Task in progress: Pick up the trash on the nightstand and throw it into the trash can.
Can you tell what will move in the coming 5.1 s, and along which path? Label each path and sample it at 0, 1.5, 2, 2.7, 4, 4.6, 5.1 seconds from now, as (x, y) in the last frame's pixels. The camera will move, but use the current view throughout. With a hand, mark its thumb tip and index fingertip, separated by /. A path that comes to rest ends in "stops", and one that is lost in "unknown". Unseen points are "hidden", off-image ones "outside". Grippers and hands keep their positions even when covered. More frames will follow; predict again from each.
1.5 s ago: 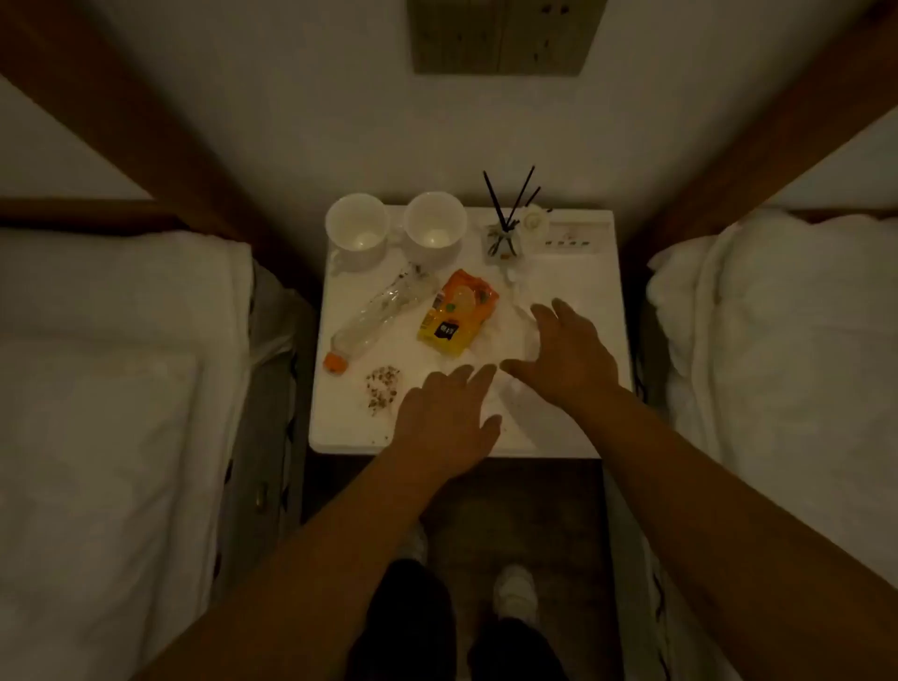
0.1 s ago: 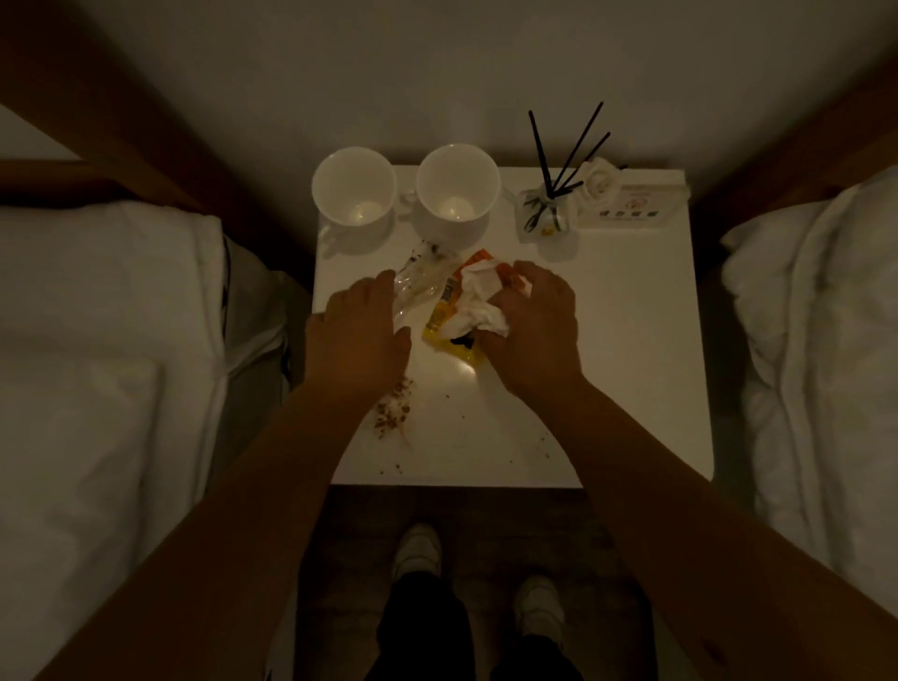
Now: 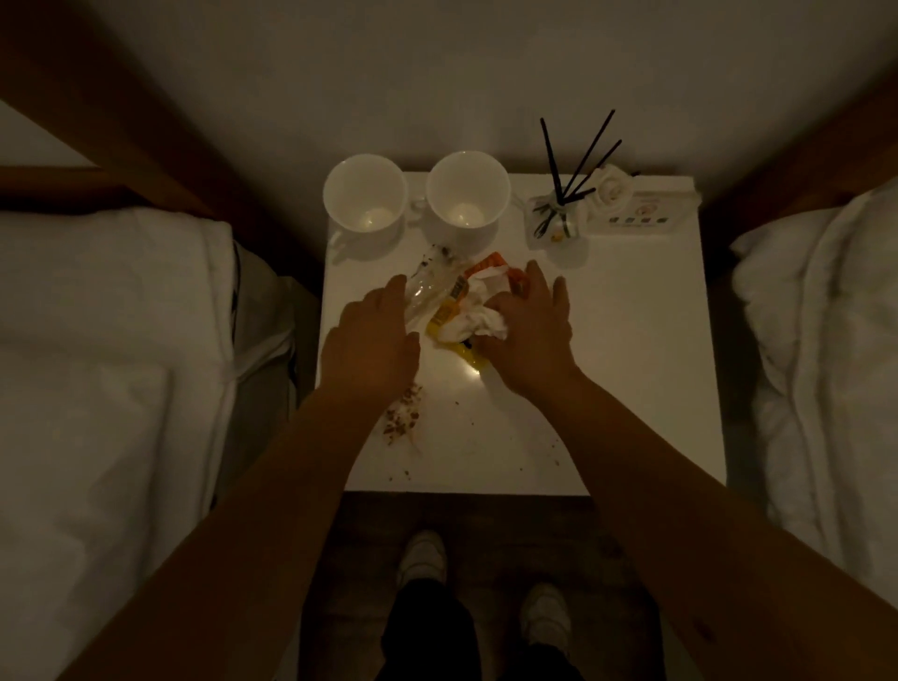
clear plastic bottle with orange cap: (415, 302) hidden hidden hidden hidden outside outside
orange and yellow snack packet: (470, 309) hidden hidden hidden hidden outside hidden
crumpled white tissue: (478, 309) hidden hidden hidden hidden outside outside

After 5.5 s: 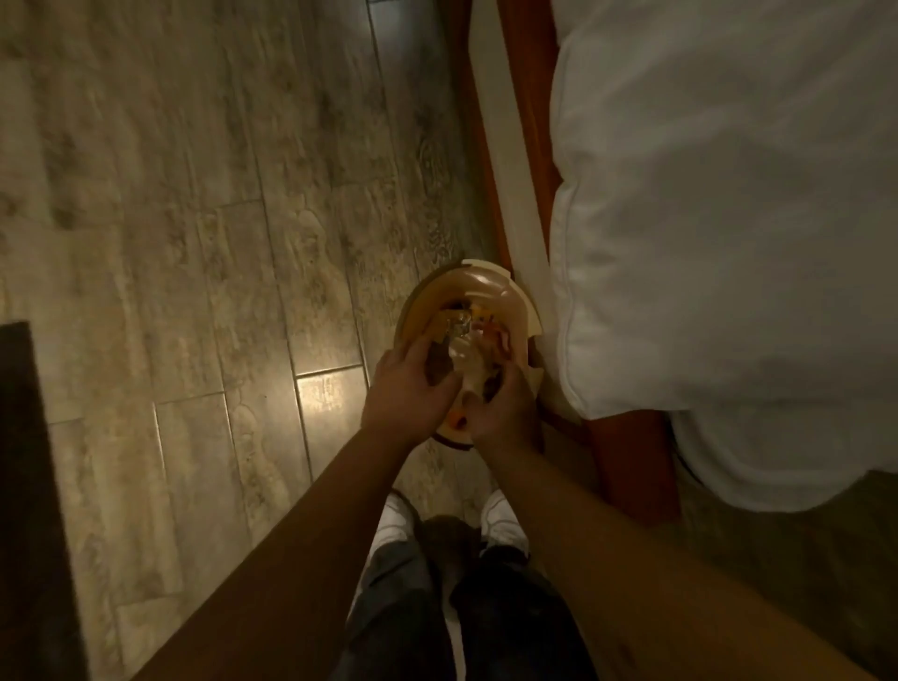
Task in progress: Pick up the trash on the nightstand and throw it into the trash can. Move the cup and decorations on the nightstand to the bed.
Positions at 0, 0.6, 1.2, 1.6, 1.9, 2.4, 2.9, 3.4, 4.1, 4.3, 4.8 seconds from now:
clear plastic bottle with orange cap: (467, 362) (525, 488) hidden hidden hidden hidden hidden hidden hidden hidden hidden
left hand: (464, 367)/(443, 334) (593, 478)/(556, 284) unknown
right hand: (458, 379)/(490, 349) (563, 501)/(577, 434) unknown

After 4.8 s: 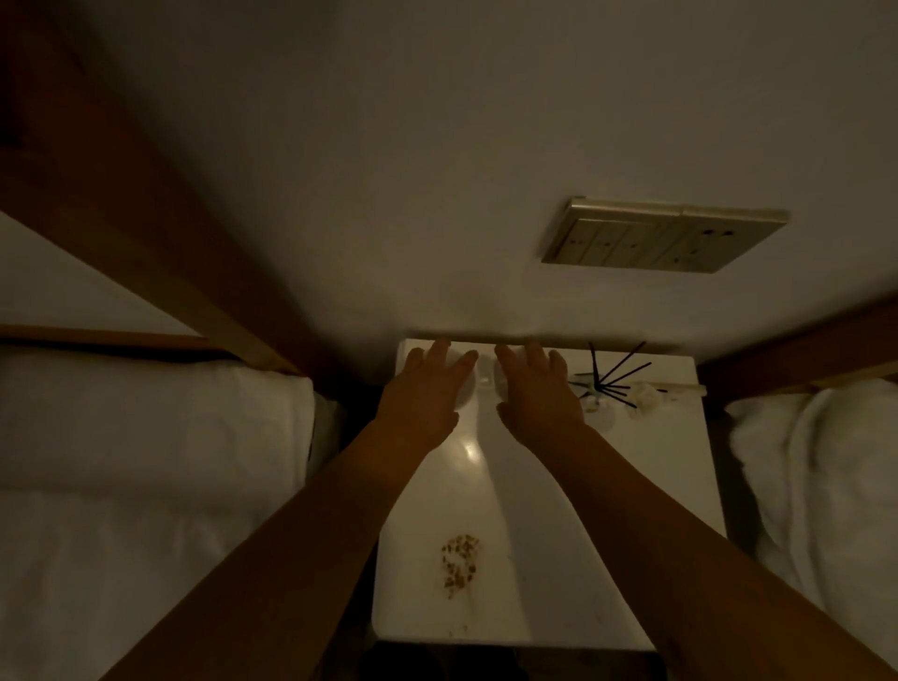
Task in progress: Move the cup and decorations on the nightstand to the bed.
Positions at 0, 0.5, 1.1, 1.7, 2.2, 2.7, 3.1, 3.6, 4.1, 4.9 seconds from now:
white cup: (455, 379) (451, 384) (366, 438) outside outside outside outside stops
white cup: (518, 378) (516, 392) (455, 424) (92, 658) outside outside outside stops
left hand: (458, 412)/(472, 345) (453, 416)/(471, 355) (392, 471)/(382, 408) outside outside outside outside outside outside (548, 528)/(504, 457)
right hand: (503, 406)/(502, 343) (494, 426)/(496, 363) (442, 463)/(425, 398) outside/(33, 658) outside outside outside outside outside (566, 521)/(576, 454)

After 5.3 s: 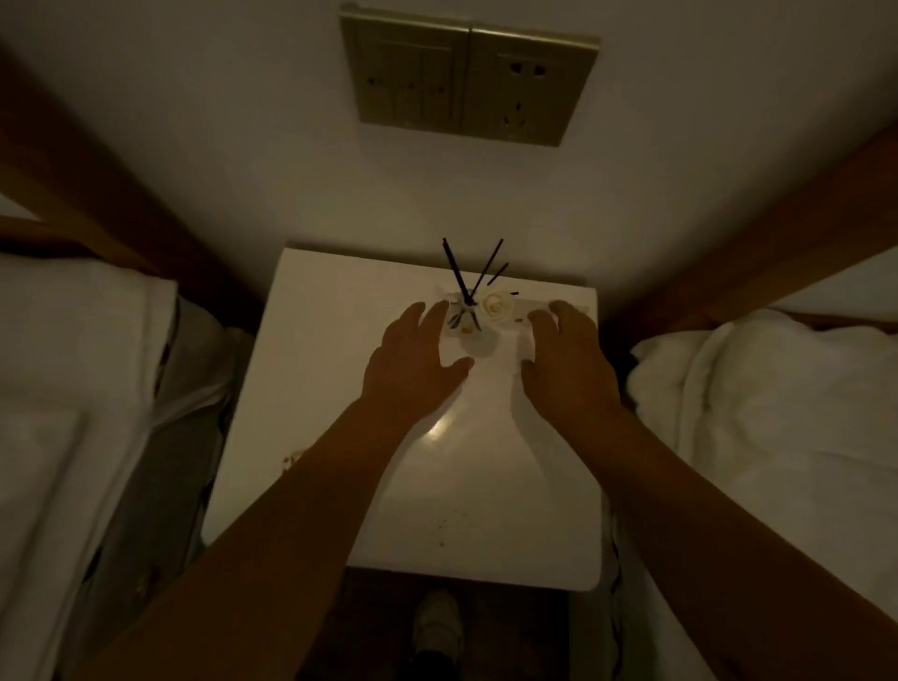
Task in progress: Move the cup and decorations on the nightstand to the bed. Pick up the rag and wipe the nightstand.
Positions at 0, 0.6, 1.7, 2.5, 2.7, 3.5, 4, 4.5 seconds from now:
reed diffuser with white flower: (467, 312) (465, 317) outside outside outside outside stops
small white sign card: (547, 313) (536, 325) outside outside outside outside hidden hidden
left hand: (469, 358)/(438, 301) (471, 328)/(463, 305) outside outside outside outside unknown
right hand: (528, 357)/(536, 315) (542, 335)/(540, 327) outside outside outside outside outside unknown

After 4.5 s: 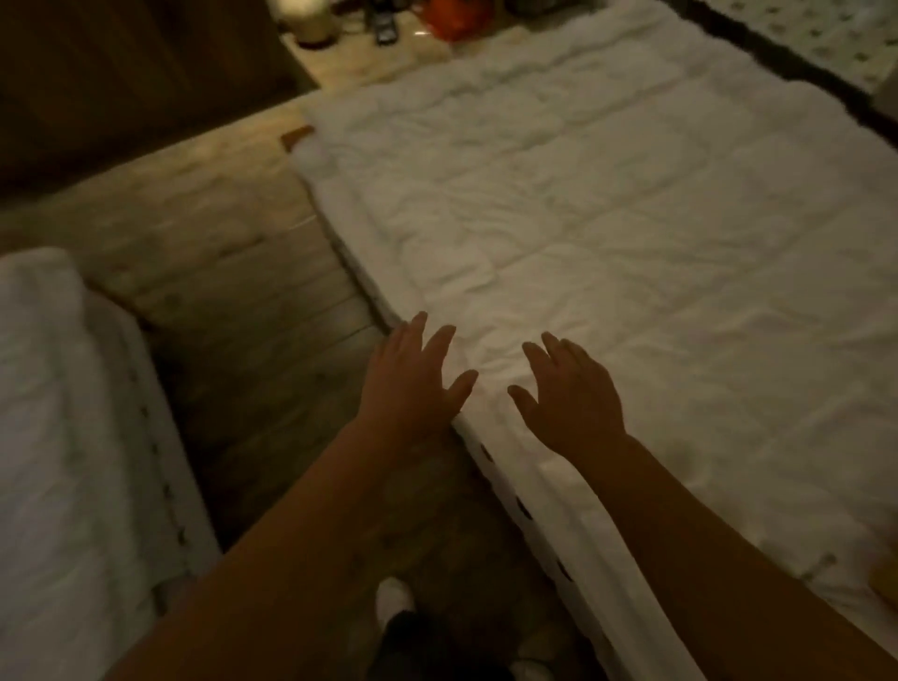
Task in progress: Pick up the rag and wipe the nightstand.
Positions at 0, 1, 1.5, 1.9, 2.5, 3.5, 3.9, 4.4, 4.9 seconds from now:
left hand: (476, 371)/(449, 324) (6, 166)/outside outside outside outside outside outside outside outside
right hand: (511, 385)/(530, 343) (43, 175)/(63, 136) outside/(19, 3) outside outside outside outside outside outside

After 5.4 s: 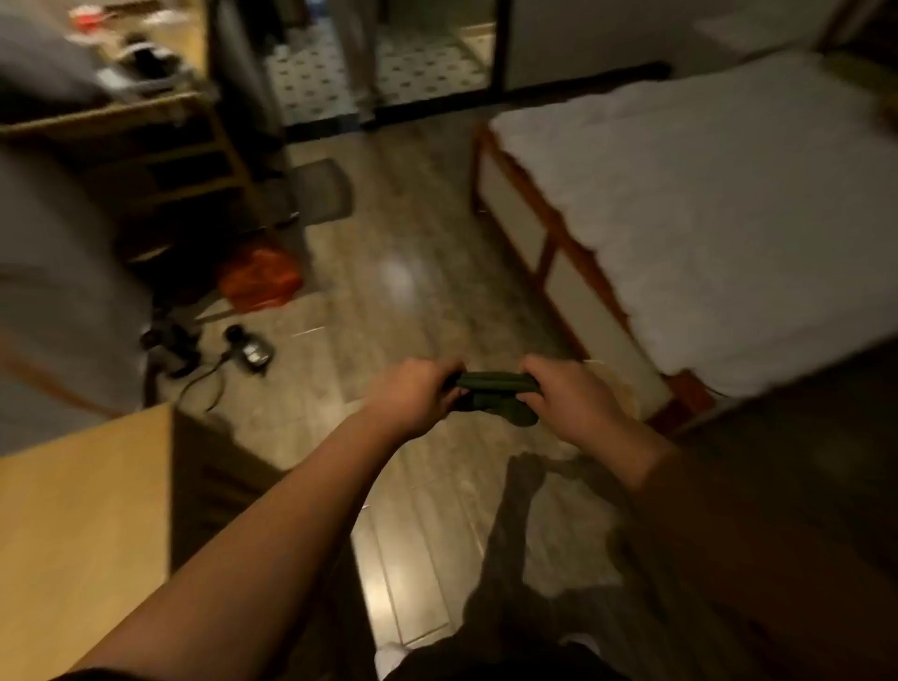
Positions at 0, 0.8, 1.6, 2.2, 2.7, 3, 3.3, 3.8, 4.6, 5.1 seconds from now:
green rag: (495, 393) outside outside outside outside outside outside outside outside outside
left hand: (465, 386)/(462, 383) outside outside outside outside outside outside outside outside outside
right hand: (516, 394)/(520, 386) outside outside outside outside outside outside outside outside outside

